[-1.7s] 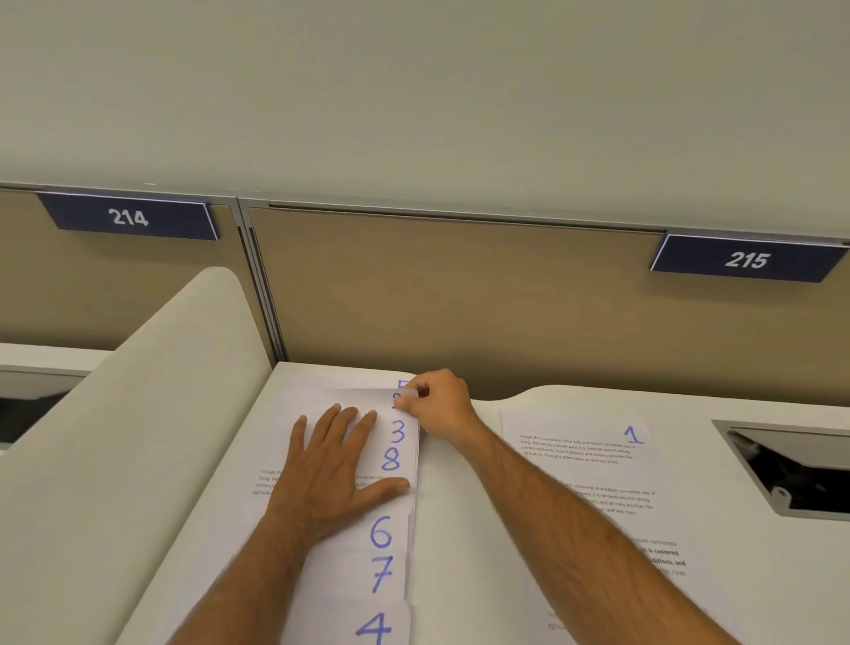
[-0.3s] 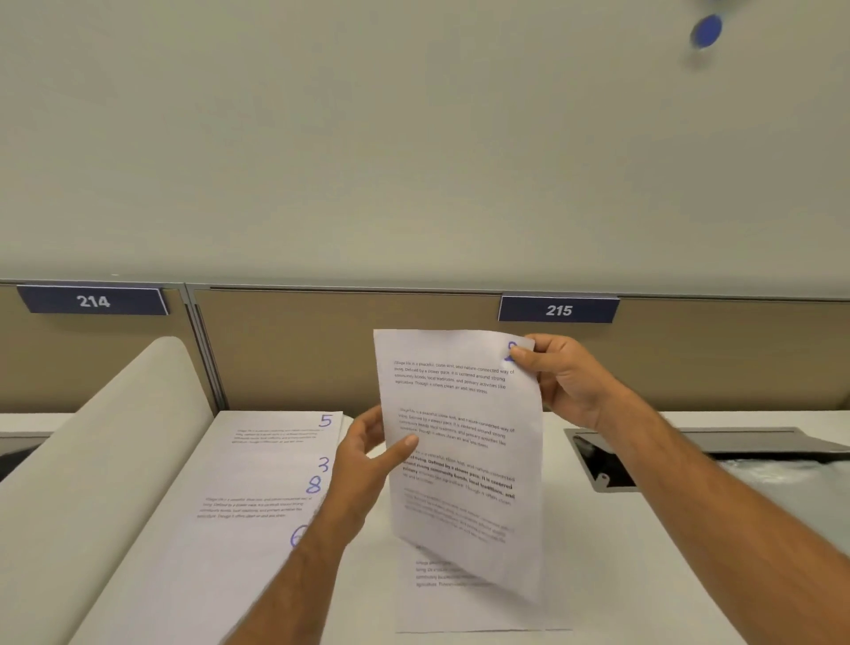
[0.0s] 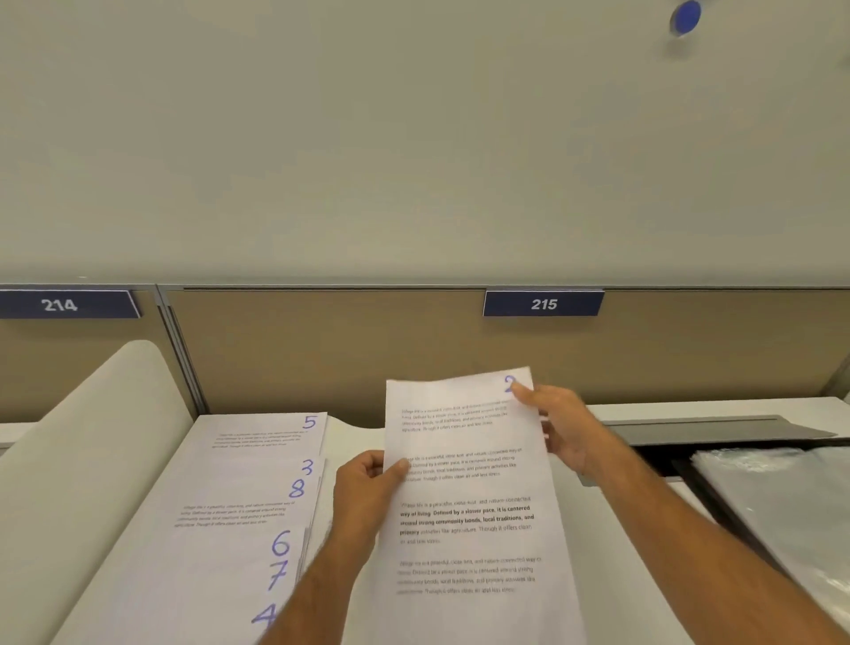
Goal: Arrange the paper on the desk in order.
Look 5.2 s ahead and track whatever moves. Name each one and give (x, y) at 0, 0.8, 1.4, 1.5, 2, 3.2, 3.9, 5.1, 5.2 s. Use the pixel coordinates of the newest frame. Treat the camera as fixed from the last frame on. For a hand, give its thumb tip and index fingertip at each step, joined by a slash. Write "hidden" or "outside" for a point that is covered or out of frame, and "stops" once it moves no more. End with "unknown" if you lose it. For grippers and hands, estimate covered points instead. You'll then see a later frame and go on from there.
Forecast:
paper sheet numbered 2: (467, 512) (462, 546) (439, 471) stops
paper sheet numbered 3: (246, 467) (246, 467) (246, 467) (246, 467) (244, 461) (316, 409) (467, 560) (466, 589) (459, 593)
left hand: (405, 469)/(401, 469) (406, 504)/(389, 512) (331, 491)/(304, 475) (311, 499)/(282, 465) (301, 518)/(268, 456) (327, 447)/(254, 403) (395, 522)/(397, 538) (404, 548)/(380, 539) (388, 561)/(371, 547)
right hand: (507, 407)/(502, 409) (499, 514)/(518, 499) (395, 461)/(405, 456) (351, 461)/(362, 453) (299, 468)/(321, 446) (407, 321)/(406, 325) (525, 557)/(526, 523) (518, 545)/(543, 538) (497, 541)/(517, 536)

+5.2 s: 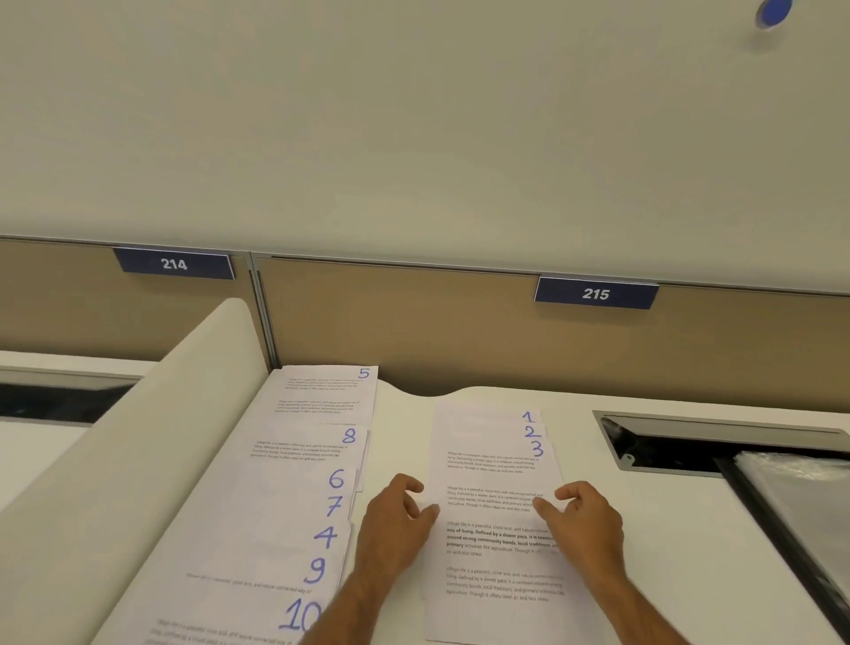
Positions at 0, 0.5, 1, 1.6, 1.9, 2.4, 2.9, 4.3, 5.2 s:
paper sheet numbered 3: (497, 529) (480, 536) stops
paper sheet numbered 4: (259, 535) (259, 535) (315, 530) (299, 528) (278, 515) (309, 458) (366, 435) (513, 566) (494, 539)
left hand: (432, 503)/(418, 489) (331, 559)/(304, 547) (326, 581)/(296, 562) (323, 579)/(295, 560) (317, 580)/(290, 548) (316, 581)/(288, 541) (339, 514)/(274, 454) (448, 540)/(436, 557) (377, 516)/(362, 514)
right hand: (530, 501)/(550, 499) (355, 543)/(364, 523) (308, 547)/(328, 516) (311, 533)/(321, 529) (308, 492)/(316, 492) (352, 354)/(360, 358) (434, 324)/(442, 323) (557, 534)/(579, 538) (458, 502)/(475, 497)

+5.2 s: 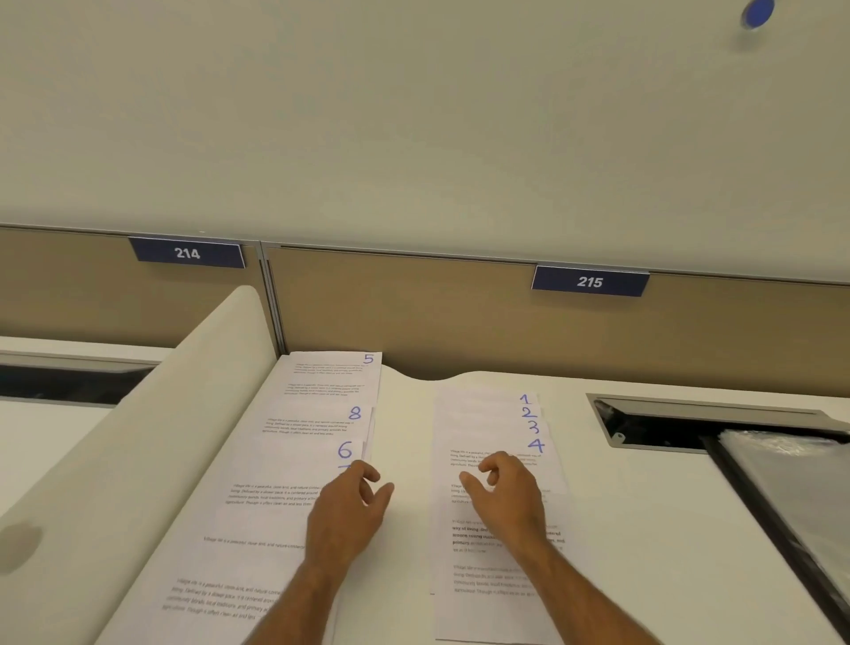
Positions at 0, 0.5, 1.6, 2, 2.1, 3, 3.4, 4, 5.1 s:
paper sheet numbered 5: (327, 378) (327, 378) (328, 367) (358, 301) (373, 297) (502, 537) (521, 581) (531, 572) (433, 540)
left hand: (386, 484)/(372, 482) (351, 489)/(320, 448) (350, 492)/(321, 447) (348, 489)/(320, 448) (348, 488)/(318, 447) (418, 485)/(434, 526) (447, 533)/(439, 562) (456, 530)/(444, 555) (339, 508)/(306, 454)
right hand: (460, 471)/(476, 467) (384, 399)/(402, 392) (365, 343)/(369, 350) (408, 284)/(409, 279) (423, 281)/(424, 275) (540, 483)/(539, 483) (564, 538)/(563, 527) (570, 533)/(583, 536) (361, 459)/(372, 446)

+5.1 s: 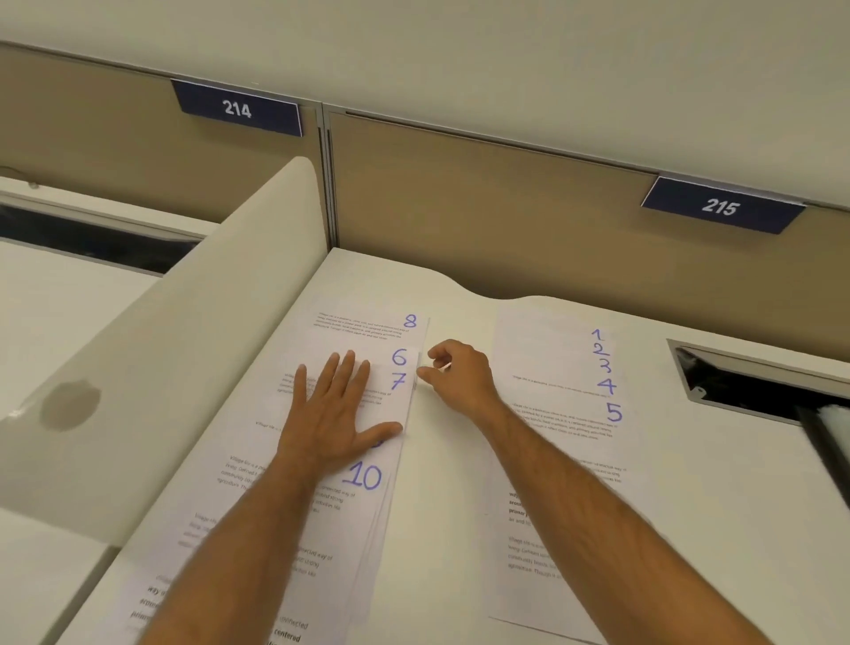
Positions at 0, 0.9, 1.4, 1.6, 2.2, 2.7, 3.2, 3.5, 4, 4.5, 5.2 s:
paper sheet numbered 6: (372, 354) (357, 333) (394, 350) (435, 316) (582, 425) (592, 527) (597, 551) (590, 553) (578, 508) stops
paper sheet numbered 7: (372, 387) (372, 387) (372, 387) (372, 387) (372, 387) (372, 387) (372, 387) (372, 387) (372, 387) (372, 387) (347, 367)
left hand: (396, 416)/(361, 356) (395, 416)/(358, 351) (390, 410)/(351, 347) (390, 413)/(351, 351) (484, 365)/(479, 380) (520, 456)/(500, 482) (504, 482)/(496, 490) (506, 484)/(489, 462) (435, 412)/(410, 404) (394, 429)/(366, 404) (395, 428)/(365, 408)
right hand: (419, 370)/(431, 358) (400, 319)/(411, 330) (452, 271)/(458, 280) (510, 237)/(514, 245) (639, 312)/(651, 318) (634, 489)/(637, 476) (632, 514)/(653, 494) (626, 510)/(659, 485) (513, 412)/(534, 402) (389, 400)/(411, 350) (376, 394)/(399, 359)

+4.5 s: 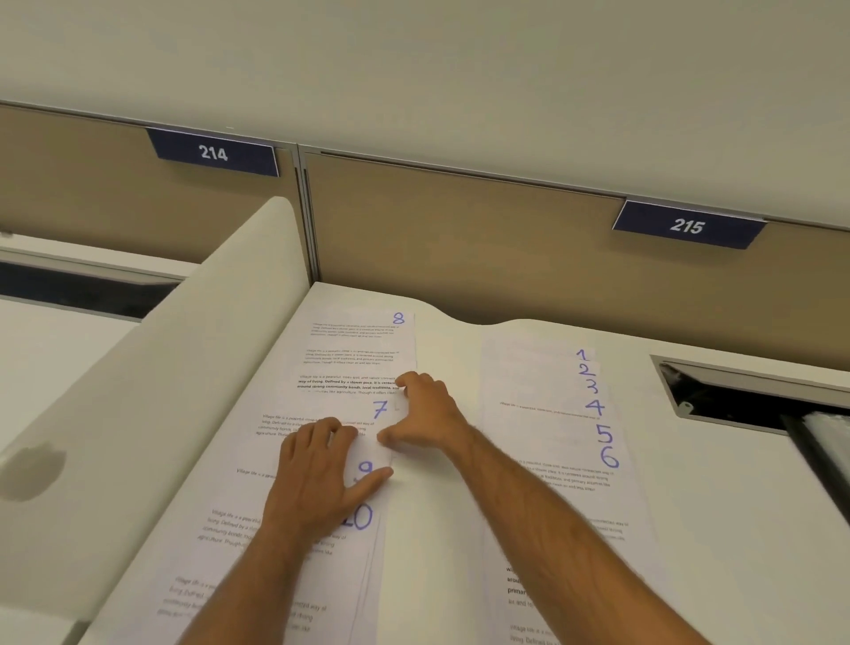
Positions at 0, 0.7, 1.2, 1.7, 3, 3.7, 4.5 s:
paper sheet numbered 7: (325, 410) (327, 411) (316, 408) (389, 357) (623, 598) (602, 632) (587, 477)
left hand: (381, 468)/(351, 442) (382, 467)/(351, 447) (380, 468)/(348, 448) (378, 469)/(346, 447) (519, 514)/(508, 547) (510, 556)/(498, 574) (459, 497)/(442, 487)
right hand: (375, 437)/(395, 383) (362, 431)/(384, 393) (367, 391)/(377, 393) (437, 268)/(442, 268) (678, 555)/(668, 519) (656, 594)/(672, 562) (578, 477)/(599, 477)

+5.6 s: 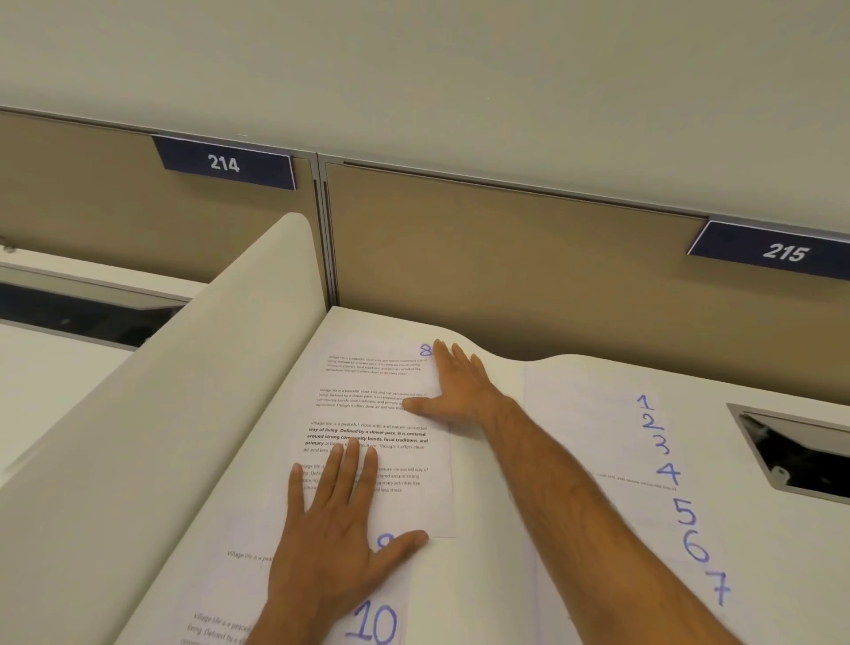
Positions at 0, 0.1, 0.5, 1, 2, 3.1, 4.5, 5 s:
paper sheet numbered 8: (375, 426) (373, 425) (377, 420) (477, 344) outside outside outside outside
paper sheet numbered 9: (250, 543) (250, 543) (250, 543) (250, 543) (250, 543) (250, 543) (250, 543) (314, 535)
left hand: (415, 529)/(366, 457) (415, 529)/(366, 457) (415, 527)/(363, 447) (403, 519)/(363, 467) outside outside outside/(334, 575) outside/(335, 557)
right hand: (405, 403)/(439, 340) (406, 406)/(439, 341) (411, 399)/(436, 355) (522, 353)/(534, 331) outside outside (377, 600)/(417, 518) (365, 558)/(393, 585)

